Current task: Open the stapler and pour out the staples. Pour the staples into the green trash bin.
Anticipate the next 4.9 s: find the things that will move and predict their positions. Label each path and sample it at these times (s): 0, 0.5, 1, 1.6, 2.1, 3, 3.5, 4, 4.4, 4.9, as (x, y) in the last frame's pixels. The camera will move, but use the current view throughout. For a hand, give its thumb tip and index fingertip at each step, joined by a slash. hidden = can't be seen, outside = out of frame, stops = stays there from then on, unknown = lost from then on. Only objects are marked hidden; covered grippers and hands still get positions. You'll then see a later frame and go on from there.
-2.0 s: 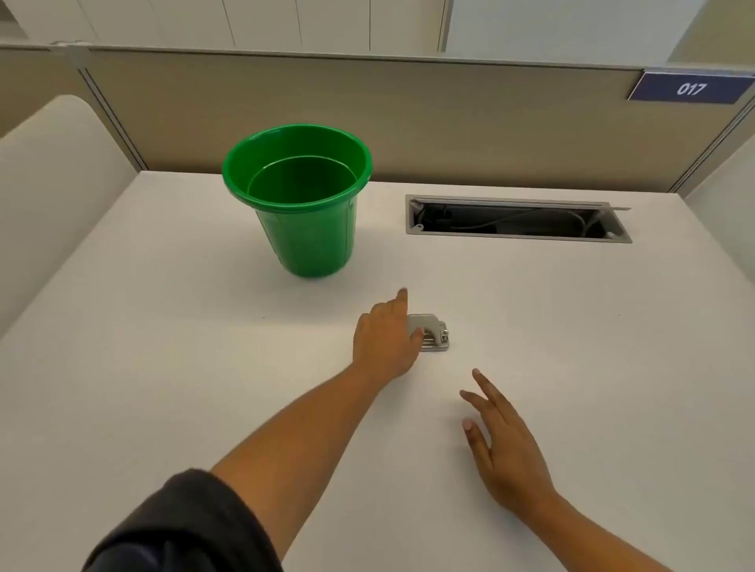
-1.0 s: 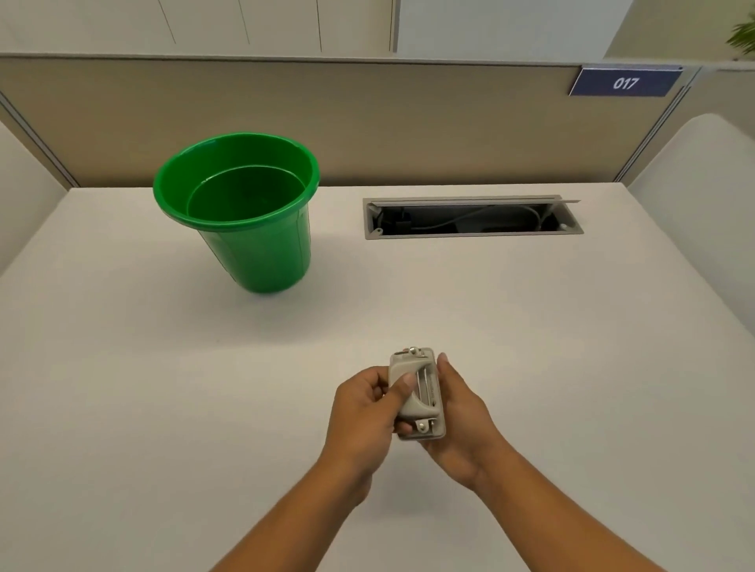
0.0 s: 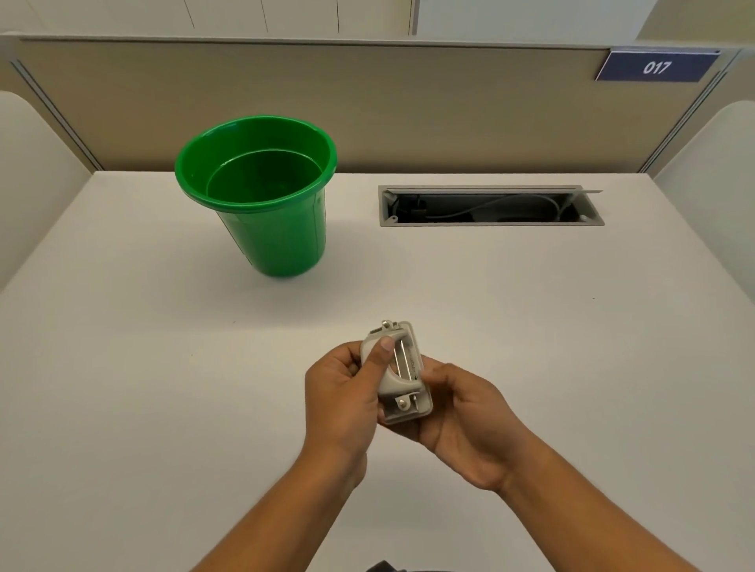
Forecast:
grey metal stapler (hole punch): (398, 372) (388, 370) (393, 378) (384, 383) (368, 371) (312, 369) (300, 298) (288, 296) (288, 300) (289, 309)
clear plastic tray: hidden hidden hidden hidden (406, 374) (393, 362) (359, 197) (263, 142) (261, 135) (278, 158)
small white paper bits: hidden hidden hidden hidden (410, 376) (394, 366) (362, 203) (267, 189) hidden hidden
left hand: (392, 335)/(398, 352) (379, 334)/(388, 347) (380, 346)/(392, 356) (368, 344)/(385, 357) (341, 328)/(379, 332) (293, 338)/(324, 355) (273, 273)/(307, 278) (250, 270)/(296, 277) (251, 276)/(296, 281) (252, 285)/(294, 288)
right hand: (413, 371)/(372, 360) (415, 418)/(359, 376) (415, 334)/(366, 339) (414, 342)/(370, 347) (416, 333)/(367, 337) (407, 323)/(360, 333) (375, 159)/(332, 174) (242, 141)/(264, 144) (250, 135)/(264, 141) (258, 164)/(265, 136)

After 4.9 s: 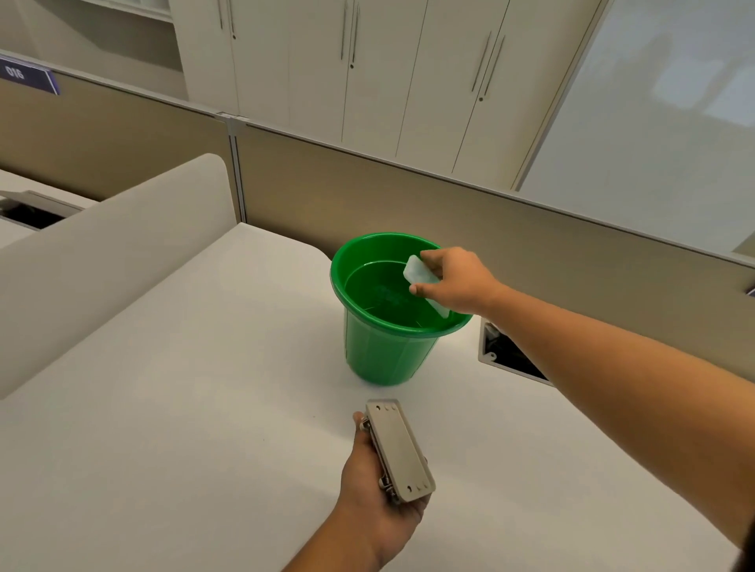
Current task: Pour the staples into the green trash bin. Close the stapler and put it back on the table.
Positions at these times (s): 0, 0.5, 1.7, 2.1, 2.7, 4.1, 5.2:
grey metal stapler (hole punch): (399, 452) (398, 452) outside outside outside outside outside
clear plastic tray: (426, 285) (490, 241) hidden outside outside hidden hidden
left hand: (367, 407)/(411, 431) (362, 407)/(410, 429) (519, 569)/outside outside (499, 557)/(514, 548) outside (443, 566)/outside
right hand: (409, 287)/(419, 261) (509, 218)/(493, 229) outside outside outside outside outside

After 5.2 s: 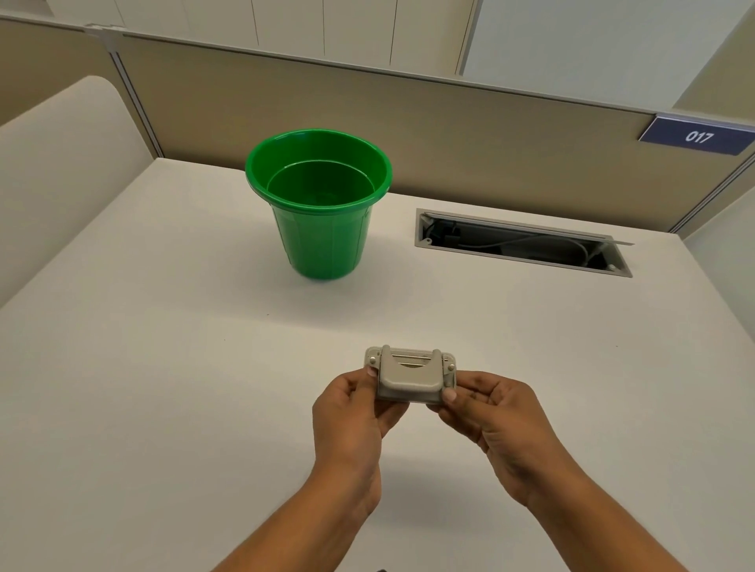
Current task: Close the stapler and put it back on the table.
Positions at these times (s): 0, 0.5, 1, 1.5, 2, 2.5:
grey metal stapler (hole punch): (410, 375) (420, 428) (425, 393) (419, 382) stops
left hand: (368, 367)/(392, 367) (420, 366)/(424, 388) (410, 361)/(416, 391) (412, 374)/(395, 375) (409, 371)/(395, 372) (410, 378)/(391, 370)
right hand: (444, 392)/(435, 375) (443, 369)/(414, 391) (444, 379)/(452, 390) (433, 381)/(435, 385) (431, 381)/(434, 380) (432, 383)/(444, 381)

